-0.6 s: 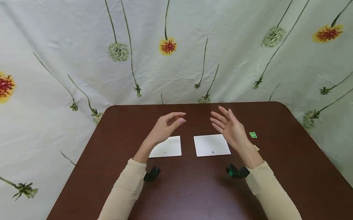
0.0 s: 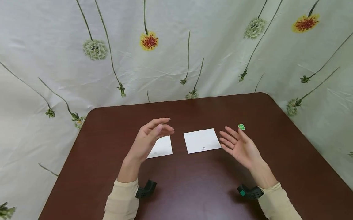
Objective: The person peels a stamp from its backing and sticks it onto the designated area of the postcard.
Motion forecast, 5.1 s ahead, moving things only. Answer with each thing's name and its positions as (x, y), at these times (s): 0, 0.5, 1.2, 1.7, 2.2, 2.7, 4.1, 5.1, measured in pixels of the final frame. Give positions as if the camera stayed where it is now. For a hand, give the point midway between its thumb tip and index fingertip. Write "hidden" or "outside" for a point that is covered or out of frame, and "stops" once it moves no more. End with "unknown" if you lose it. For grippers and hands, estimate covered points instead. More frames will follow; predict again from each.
yellow postage stamp: (244, 140) (244, 140) (244, 140) (243, 139) (246, 137) (244, 130) (171, 127) (158, 122)
left hand: (160, 124) (154, 123) (155, 123) (156, 123) (158, 123) (159, 122) (165, 130) (155, 128)
right hand: (225, 128) (249, 134) (240, 138) (238, 140) (240, 137) (237, 129) (167, 127) (156, 127)

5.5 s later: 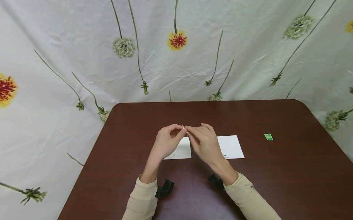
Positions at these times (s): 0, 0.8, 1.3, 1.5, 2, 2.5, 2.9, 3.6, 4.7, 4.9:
yellow postage stamp: (184, 129) (190, 131) (191, 132) (191, 132) (191, 131) (191, 128) (190, 128) (192, 129) (195, 129) (195, 129)
left hand: (179, 131) (183, 128) (184, 128) (185, 128) (182, 129) (186, 131) stops
right hand: (180, 131) (183, 131) (185, 132) (186, 132) (186, 131) (187, 130) (186, 130) (186, 129) (188, 127) (189, 126)

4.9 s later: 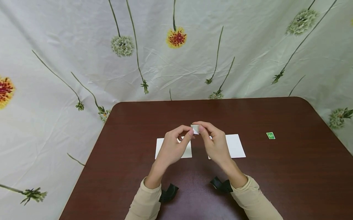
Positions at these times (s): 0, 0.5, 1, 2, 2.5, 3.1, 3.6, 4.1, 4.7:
yellow postage stamp: (195, 129) (197, 128) (200, 125) (203, 126) stops
white stamp backing paper: (195, 130) (196, 130) (197, 131) (161, 121) (146, 131) (141, 139) stops
left hand: (187, 132) (187, 132) (188, 134) (154, 124) (137, 131) (131, 139) (127, 140) (127, 142) (122, 136)
right hand: (189, 125) (190, 124) (194, 122) stops

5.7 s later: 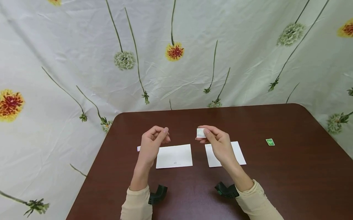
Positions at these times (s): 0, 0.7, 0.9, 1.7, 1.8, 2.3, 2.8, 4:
yellow postage stamp: (201, 133) (197, 135) (196, 136) (191, 134) (191, 134) (191, 135) (195, 139) (197, 138)
left hand: (161, 132) (187, 141) (186, 139) (183, 136) (182, 136) (184, 137) (188, 143) (166, 154)
right hand: (194, 129) (191, 132) (189, 133) (185, 134) (186, 133) (188, 135) (189, 134) (192, 136)

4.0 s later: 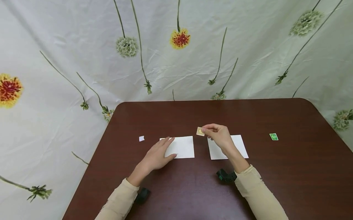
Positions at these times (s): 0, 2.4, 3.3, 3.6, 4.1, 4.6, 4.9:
yellow postage stamp: (201, 131) (189, 140) stops
right hand: (195, 129) (182, 139) (182, 138) (182, 137) (180, 129) unknown

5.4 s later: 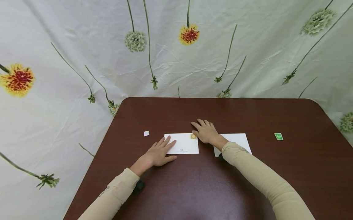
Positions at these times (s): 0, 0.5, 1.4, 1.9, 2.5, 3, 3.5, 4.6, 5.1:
right hand: (185, 127) (184, 129) (186, 126) (187, 124) (190, 124) (190, 124) (202, 107) (279, 132) (277, 131)

